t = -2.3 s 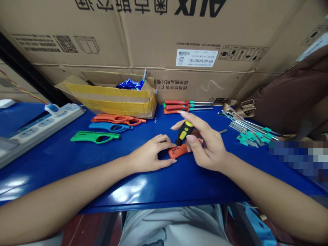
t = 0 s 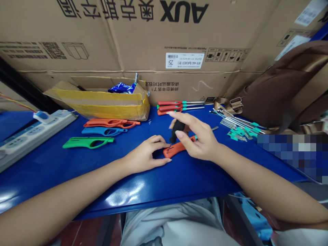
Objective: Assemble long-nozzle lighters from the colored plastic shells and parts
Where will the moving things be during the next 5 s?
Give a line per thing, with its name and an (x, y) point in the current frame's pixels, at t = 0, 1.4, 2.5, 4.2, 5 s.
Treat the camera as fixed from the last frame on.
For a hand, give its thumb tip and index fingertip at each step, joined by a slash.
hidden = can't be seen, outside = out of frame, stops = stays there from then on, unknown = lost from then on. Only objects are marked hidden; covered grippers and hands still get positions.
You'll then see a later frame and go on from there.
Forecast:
black and yellow screwdriver: (176, 131) (174, 131) (174, 133) hidden (228, 106)
left hand: (171, 160)/(172, 149) (170, 159)/(172, 149) (170, 158)/(170, 151) (165, 156)/(169, 148) (166, 152)/(170, 145)
right hand: (176, 136)/(168, 115) (176, 138)/(167, 116) (175, 138)/(164, 122) unknown

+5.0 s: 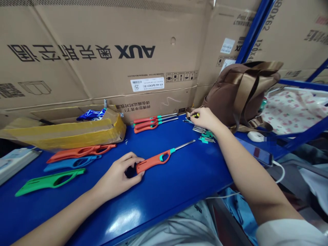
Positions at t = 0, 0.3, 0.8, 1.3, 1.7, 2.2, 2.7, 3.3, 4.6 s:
orange long-nozzle lighter: (158, 159) (158, 159) (159, 159) (161, 158) (161, 148) (145, 118) (149, 116) stops
black and yellow screwdriver: (194, 115) (190, 123) (193, 134) stops
left hand: (142, 171)/(146, 163) (142, 170)/(147, 162) (142, 170)/(146, 162) (151, 167)/(156, 156) (149, 150)/(157, 148) (136, 121)/(143, 118) (144, 119)/(147, 118) (146, 118)/(147, 119) (100, 161)/(104, 156)
right hand: (192, 118)/(189, 118) (192, 129)/(191, 126) (189, 133)/(194, 131) (176, 131)/(179, 133) (179, 134)/(183, 136) (182, 133)/(183, 136) (181, 135)/(183, 137) (182, 135)/(184, 138) (173, 137)/(179, 140)

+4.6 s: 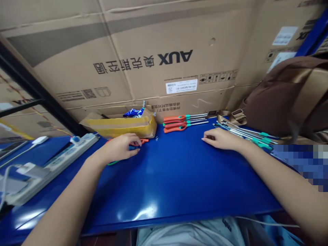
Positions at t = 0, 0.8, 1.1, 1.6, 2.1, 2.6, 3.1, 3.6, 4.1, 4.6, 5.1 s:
green plastic shell half: (113, 163) (105, 165) (129, 170) (125, 167) (174, 165) (170, 159) (179, 146) (175, 166) (174, 166) (176, 164) (175, 163)
left hand: (138, 150)/(140, 147) (119, 160)/(122, 161) (141, 168)/(146, 166) (123, 170)/(132, 165) (178, 170)/(182, 160) (175, 164)/(179, 151) (169, 157)/(170, 147) (166, 153)/(170, 147) (171, 162)/(178, 155) (171, 163)/(178, 156) (171, 162)/(177, 159)
right hand: (202, 140)/(209, 143) (199, 142)/(206, 145) (200, 142)/(206, 146) (199, 143)/(206, 146) (198, 143)/(203, 146) (186, 167)/(181, 156) (190, 141)/(189, 146) (185, 159)/(188, 157) (186, 162)/(181, 151) (190, 158)/(190, 157) (191, 158)/(190, 158)

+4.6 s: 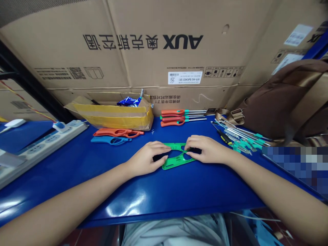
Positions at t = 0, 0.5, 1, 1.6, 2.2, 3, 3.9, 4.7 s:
black and yellow screwdriver: (225, 138) (225, 138) (221, 133) (219, 130) (213, 130) (217, 131) stops
green plastic shell half: (178, 161) (178, 160) (180, 160) (179, 159) (180, 159) (180, 159) (178, 158) (172, 156)
metal nozzle tube with white wires: hidden hidden hidden hidden hidden (234, 127) (228, 112) (191, 141)
left hand: (167, 158)/(174, 151) (168, 157)/(173, 154) (168, 155)/(174, 152) (170, 168)/(175, 156) (169, 166)/(174, 158) (169, 165)/(175, 157) (169, 163)/(175, 157) (165, 162)/(167, 156)
right hand: (187, 154)/(186, 153) (188, 155)/(187, 154) (191, 142)/(188, 137) (215, 131)/(218, 133) (210, 129)/(210, 129) (235, 130)/(236, 128) (231, 118)/(230, 116) (193, 143)/(193, 142)

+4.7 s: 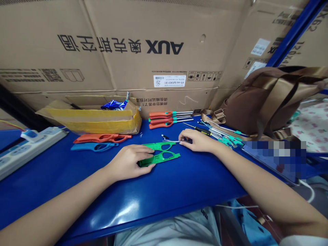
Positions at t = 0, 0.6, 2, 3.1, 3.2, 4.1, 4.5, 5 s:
metal nozzle tube with white wires: (179, 142) (179, 140) (174, 149) (174, 153) (174, 153) (176, 152) (176, 153) (177, 155)
left hand: (153, 164)/(156, 159) (155, 164)/(163, 155) (154, 154)/(158, 150) (155, 156)/(160, 152) (155, 156)/(161, 153) (156, 160)/(160, 151) stops
right hand: (181, 143)/(181, 142) (181, 141)/(182, 141) (177, 151)/(178, 151) (177, 154)/(178, 154) (177, 154)/(178, 155) (179, 153)/(178, 155) (178, 154)/(177, 156) (178, 156)/(178, 158)

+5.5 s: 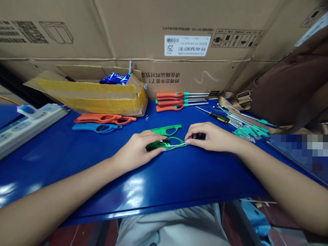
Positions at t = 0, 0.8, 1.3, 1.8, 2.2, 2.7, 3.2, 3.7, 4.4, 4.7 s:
metal nozzle tube with white wires: (187, 143) (187, 145) (189, 145) (186, 146) (183, 147) (176, 148) stops
right hand: (187, 144)/(187, 143) (186, 147)/(192, 145) (184, 148)/(192, 145) (182, 148)/(190, 145) (176, 140)/(179, 142) (173, 145)/(168, 144) (171, 142)/(168, 142) (175, 143)/(167, 143) (177, 144)/(168, 145) (178, 144)/(167, 145)

